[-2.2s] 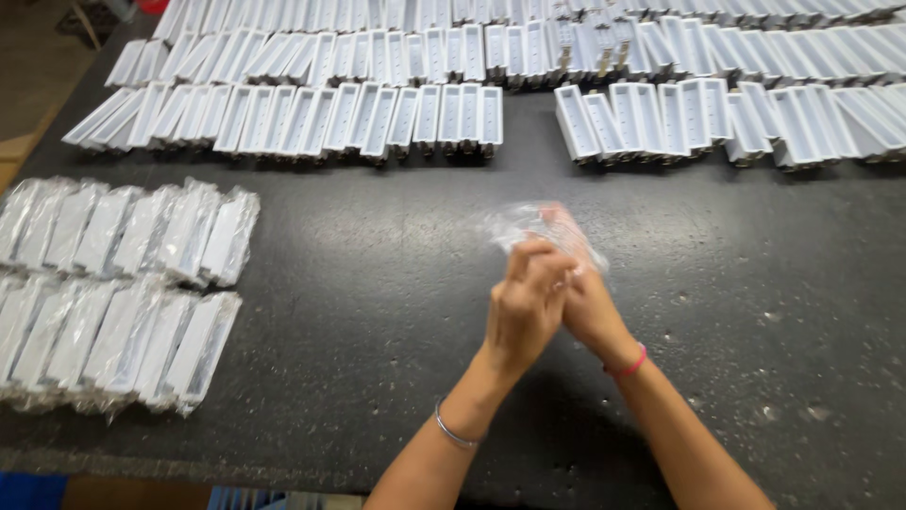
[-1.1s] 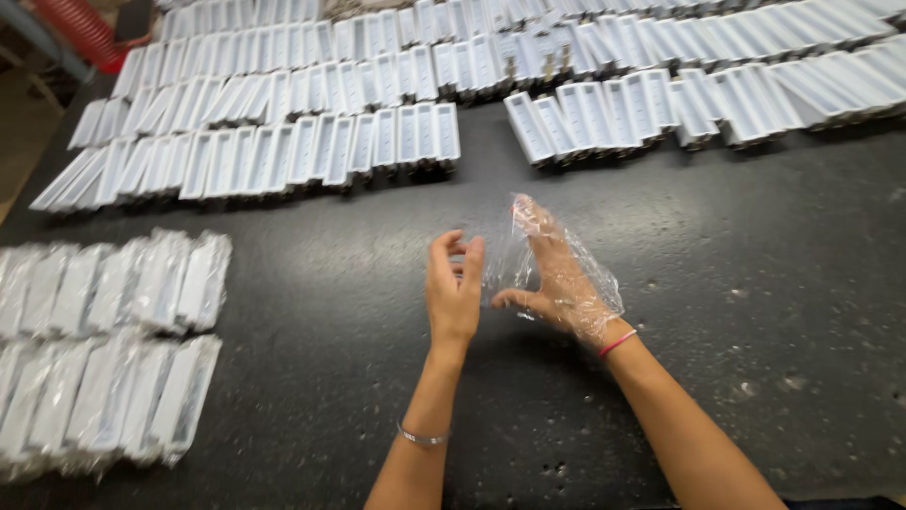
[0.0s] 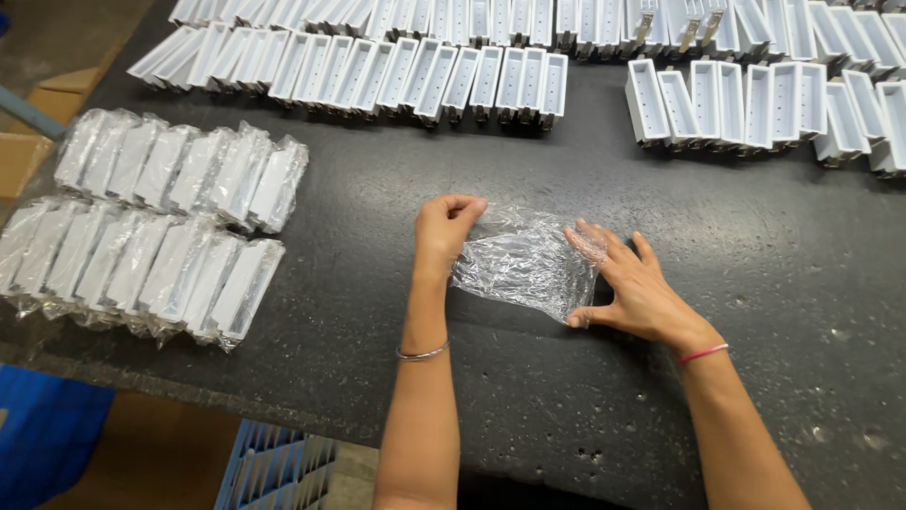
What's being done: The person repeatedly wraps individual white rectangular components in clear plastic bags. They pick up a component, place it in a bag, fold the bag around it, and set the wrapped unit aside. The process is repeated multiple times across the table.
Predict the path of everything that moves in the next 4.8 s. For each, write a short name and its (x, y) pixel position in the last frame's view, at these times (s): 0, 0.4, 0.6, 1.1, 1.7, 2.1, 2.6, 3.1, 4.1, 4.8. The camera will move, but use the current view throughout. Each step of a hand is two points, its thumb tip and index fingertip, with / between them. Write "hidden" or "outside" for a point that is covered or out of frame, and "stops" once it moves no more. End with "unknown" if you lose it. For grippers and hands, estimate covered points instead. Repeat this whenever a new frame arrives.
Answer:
clear plastic bag: (521, 262) (518, 261) (522, 236) (502, 221) (505, 216) (509, 216) (515, 220) (547, 245) (540, 250) (542, 255)
white rectangular component: (678, 106) (678, 106) (678, 106) (663, 104) (660, 213) (617, 264) (607, 252) (587, 230) (539, 246) (530, 245)
left hand: (481, 203)/(474, 204) (456, 191)/(449, 191) (546, 219)/(530, 203) (573, 268)/(547, 216) (552, 237)/(555, 208) (557, 226)/(556, 207) (593, 239)/(591, 220) (631, 263)/(632, 246) (631, 266)/(642, 249) (624, 267)/(632, 227)
right hand: (566, 330)/(567, 232) (556, 328)/(560, 237) (547, 302)/(571, 229) (613, 154)/(625, 128) (661, 233)/(666, 245) (660, 262)/(669, 279) (640, 251)/(638, 263) (638, 250)/(619, 249) (607, 293)/(596, 293) (585, 289)/(577, 278)

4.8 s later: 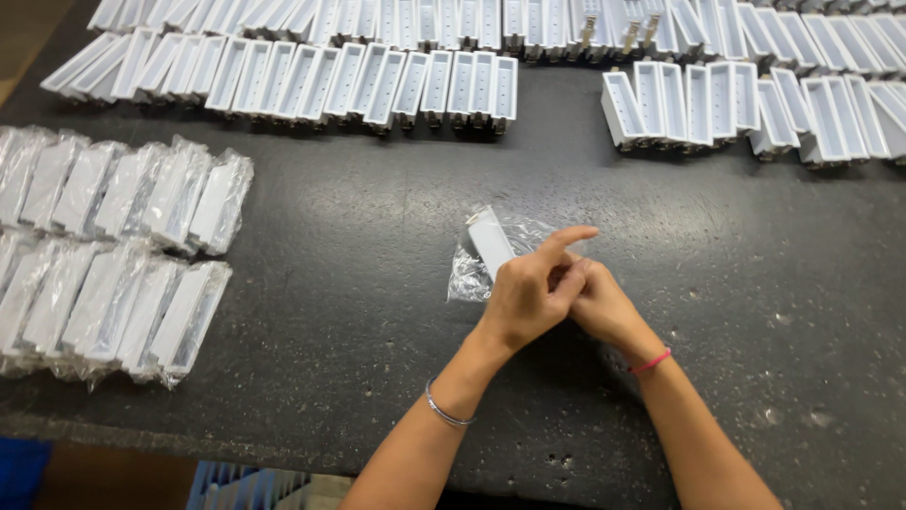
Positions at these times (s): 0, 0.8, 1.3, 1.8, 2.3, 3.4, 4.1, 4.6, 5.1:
clear plastic bag: (503, 258) (558, 329) (555, 290) (566, 257) (549, 267) (551, 288) (555, 268) (564, 268) (565, 268)
white rectangular component: (493, 246) (551, 337) (547, 305) (564, 280) (549, 286) (544, 305) (543, 293) (549, 281) (553, 280)
left hand: (582, 266)/(587, 226) (539, 274)/(532, 262) (518, 234)/(528, 238) (498, 219)/(480, 194) (547, 246)/(544, 245) (561, 271)/(558, 244) (557, 269)/(543, 226) (561, 268)/(547, 238) (565, 273)/(550, 249)
right hand: (548, 289)/(539, 278) (595, 275)/(597, 239) (571, 282)/(560, 256) (598, 261)/(587, 243) (578, 278)/(567, 249) (567, 294)/(554, 263) (596, 264)/(590, 232) (642, 227)/(627, 224) (593, 265)/(578, 243)

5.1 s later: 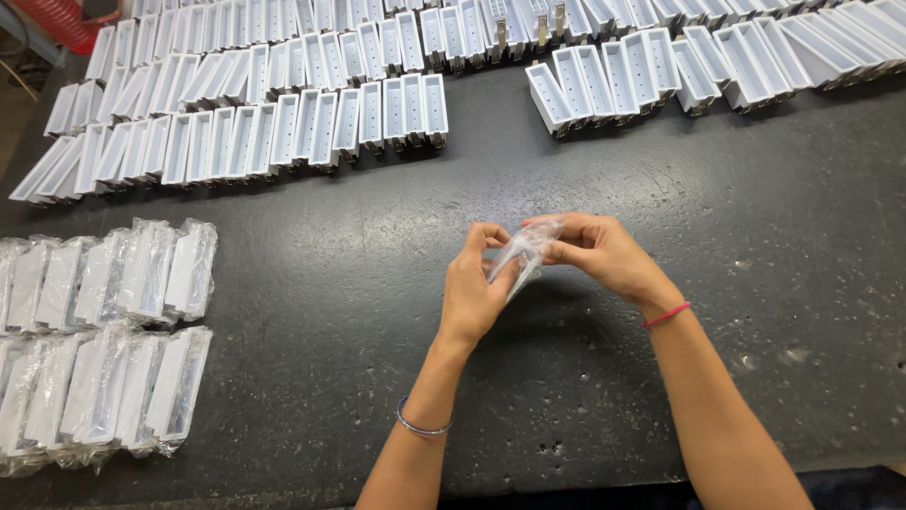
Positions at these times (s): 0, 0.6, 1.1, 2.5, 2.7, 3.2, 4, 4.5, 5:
white rectangular component: (512, 269) (518, 266) (522, 267) (522, 262) (520, 258) (520, 260) (524, 258) (525, 258) (509, 246)
left hand: (521, 260)/(503, 241) (520, 264)/(524, 234) (515, 268)/(532, 240) (543, 265)/(528, 256) (542, 258)/(523, 261) (539, 260)/(519, 268) (533, 260)/(525, 246) (522, 257)/(509, 256) (507, 242)/(490, 236)

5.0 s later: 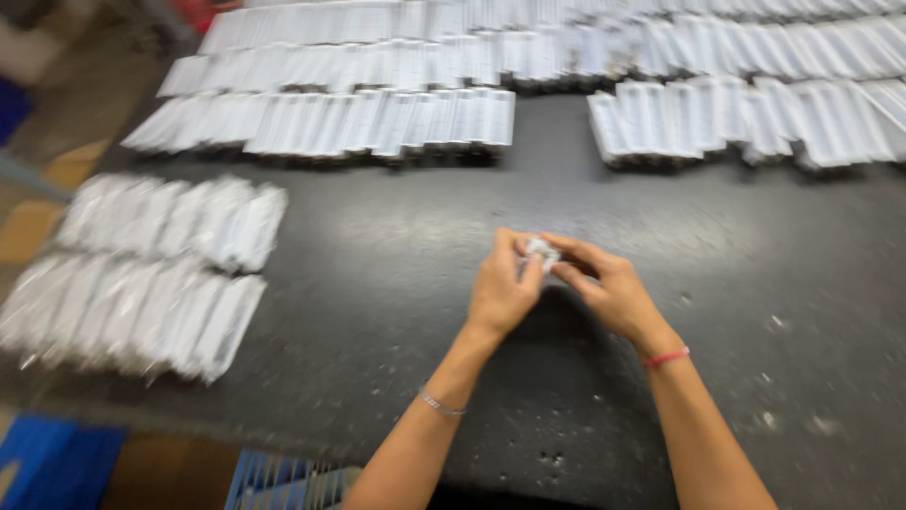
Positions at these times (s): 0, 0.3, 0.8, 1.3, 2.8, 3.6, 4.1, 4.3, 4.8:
clear plastic bag: (539, 255) (531, 246) (366, 259) (201, 310) (216, 288) (220, 289) (216, 287) (215, 286) (202, 302)
white rectangular component: (538, 258) (531, 248) (366, 259) (201, 310) (216, 288) (220, 289) (216, 287) (215, 286) (202, 302)
left hand: (537, 254)/(521, 246) (528, 247)/(512, 232) (363, 286)/(351, 245) (194, 322)/(198, 278) (219, 296)/(201, 270) (226, 301)/(216, 273) (244, 303)/(219, 270) (235, 302)/(216, 270) (451, 245)/(443, 201)

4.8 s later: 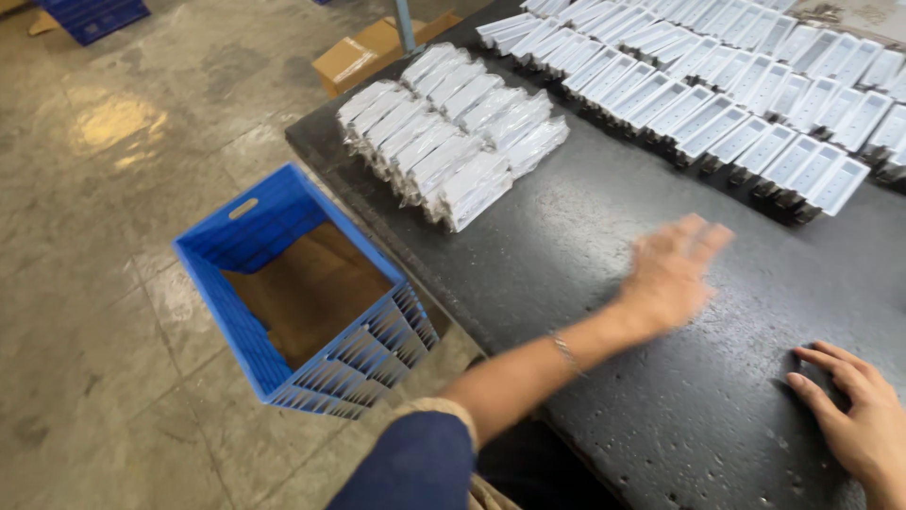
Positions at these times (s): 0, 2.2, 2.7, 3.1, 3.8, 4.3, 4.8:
clear plastic bag: hidden hidden hidden outside (881, 282) (815, 292) (799, 301)
right hand: (790, 377)/(800, 351) outside outside outside outside outside (825, 352)/(870, 305)

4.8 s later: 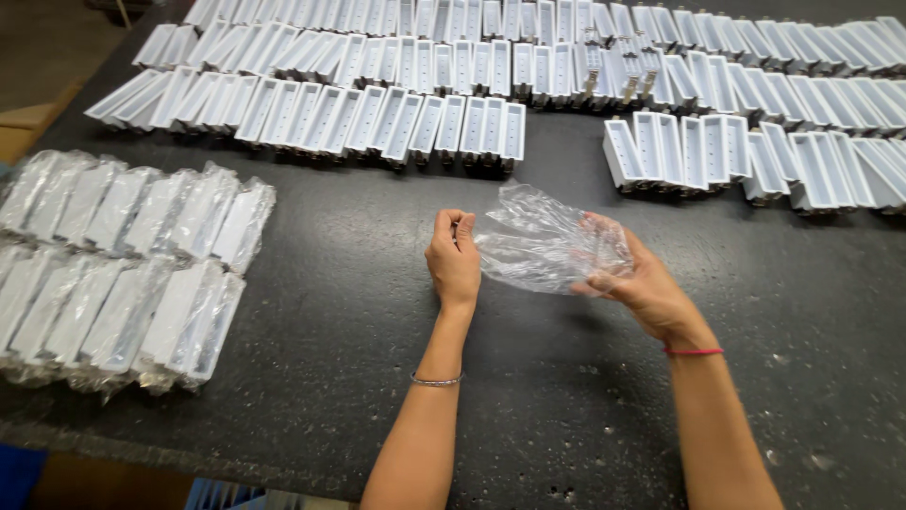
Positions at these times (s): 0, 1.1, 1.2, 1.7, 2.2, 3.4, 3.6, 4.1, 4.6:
clear plastic bag: (549, 244) (547, 240) (537, 242) (520, 242) (476, 239) (513, 249) (527, 254) (527, 255) (534, 253)
white rectangular component: (623, 154) (623, 154) (623, 154) (623, 154) (619, 154) (544, 244) (539, 243) (532, 254) (537, 244)
left hand: (466, 212)/(464, 223) (485, 229)/(490, 238) (475, 225)/(473, 236) (503, 218)/(472, 202) (521, 253)/(516, 220) (572, 273)/(566, 238) (588, 280)/(584, 245) (595, 285)/(589, 250) (558, 252)/(547, 219)
right hand: (586, 278)/(590, 219) (587, 273)/(605, 200) (580, 279)/(601, 205) (555, 292)/(576, 217) (617, 207)/(629, 182) (576, 272)/(569, 277) (566, 285)/(553, 270) (559, 304)/(549, 299) (528, 300)/(549, 262)

